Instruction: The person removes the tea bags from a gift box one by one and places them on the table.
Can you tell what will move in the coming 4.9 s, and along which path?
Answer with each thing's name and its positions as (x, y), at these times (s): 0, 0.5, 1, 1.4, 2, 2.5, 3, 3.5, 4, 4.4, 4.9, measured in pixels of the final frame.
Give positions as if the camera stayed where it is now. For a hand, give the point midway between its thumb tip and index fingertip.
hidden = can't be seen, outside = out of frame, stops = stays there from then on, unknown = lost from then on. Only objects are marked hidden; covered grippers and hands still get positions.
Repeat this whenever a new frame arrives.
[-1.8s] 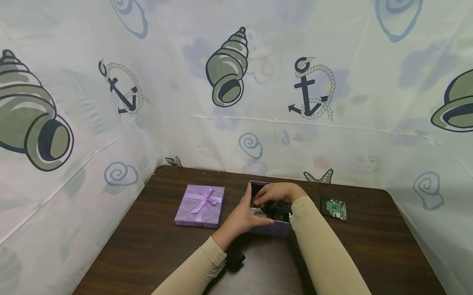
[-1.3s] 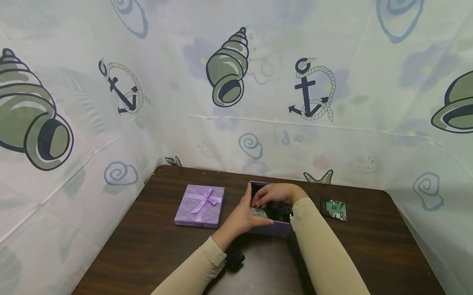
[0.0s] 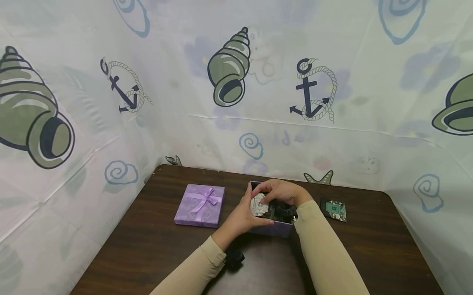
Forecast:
white and black tea bag: (260, 206) (262, 200) (266, 184) (283, 174) (297, 190) (311, 199) (340, 207) (362, 213) (366, 216) stops
right hand: (249, 200) (253, 190) (263, 176) (281, 171) (293, 186) (310, 194) (338, 202) (360, 208) (366, 210) (364, 215) (358, 216)

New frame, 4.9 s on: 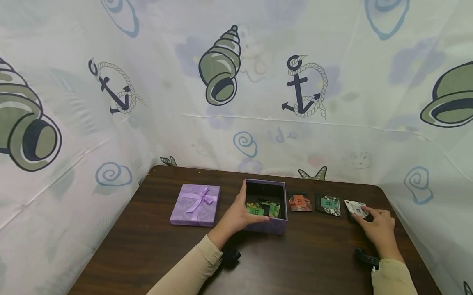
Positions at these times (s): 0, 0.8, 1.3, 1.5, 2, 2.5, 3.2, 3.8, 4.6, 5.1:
right hand: (352, 210) (353, 210) (354, 209) (352, 204) (323, 197) (284, 190) (255, 182) (245, 188) (244, 197) (245, 203)

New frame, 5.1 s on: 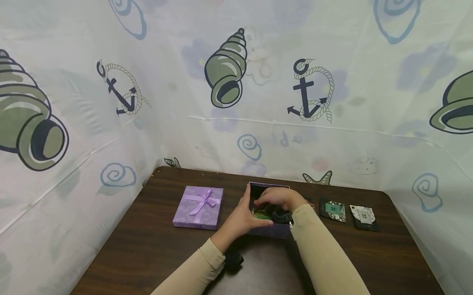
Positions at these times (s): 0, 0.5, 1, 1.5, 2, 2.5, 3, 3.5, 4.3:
green and black tea bag: (262, 216) (260, 213) (259, 211) (260, 206) (273, 196) (297, 195) (316, 210) (315, 229) (310, 235)
right hand: (248, 206) (250, 213) (249, 209) (250, 201) (269, 192) (294, 195) (315, 208) (314, 223) (307, 231)

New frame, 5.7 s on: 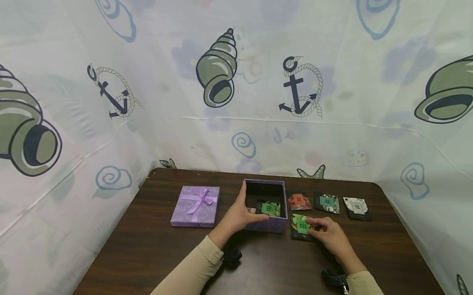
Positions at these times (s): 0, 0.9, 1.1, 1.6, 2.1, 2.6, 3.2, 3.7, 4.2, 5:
right hand: (300, 226) (298, 210) (293, 205) (277, 193) (265, 186) (254, 188) (251, 195) (248, 199) (248, 204) (249, 212)

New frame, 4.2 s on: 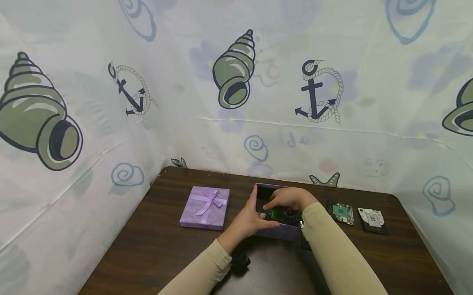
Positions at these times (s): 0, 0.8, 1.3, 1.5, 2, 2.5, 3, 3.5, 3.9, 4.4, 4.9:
green and black tea bag: (276, 215) (276, 215) (275, 216) (274, 216) (273, 215) (272, 211) (273, 209) (273, 206) (280, 205) (292, 205) (311, 206)
right hand: (259, 208) (259, 216) (266, 216) (267, 215) (264, 216) (261, 205) (262, 207) (264, 196) (275, 198) (293, 196) (312, 201)

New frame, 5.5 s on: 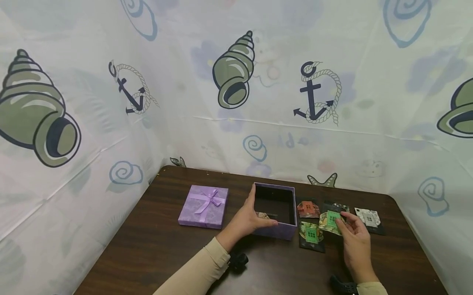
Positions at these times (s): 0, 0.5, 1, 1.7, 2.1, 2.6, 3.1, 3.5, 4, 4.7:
green and black tea bag: (333, 219) (344, 234) (343, 242) (342, 245) (343, 244) (343, 244) (339, 244) stops
right hand: (333, 214) (345, 228) (341, 234) (338, 239) (338, 239) (338, 238) (343, 235) (332, 228) (309, 209) (287, 198)

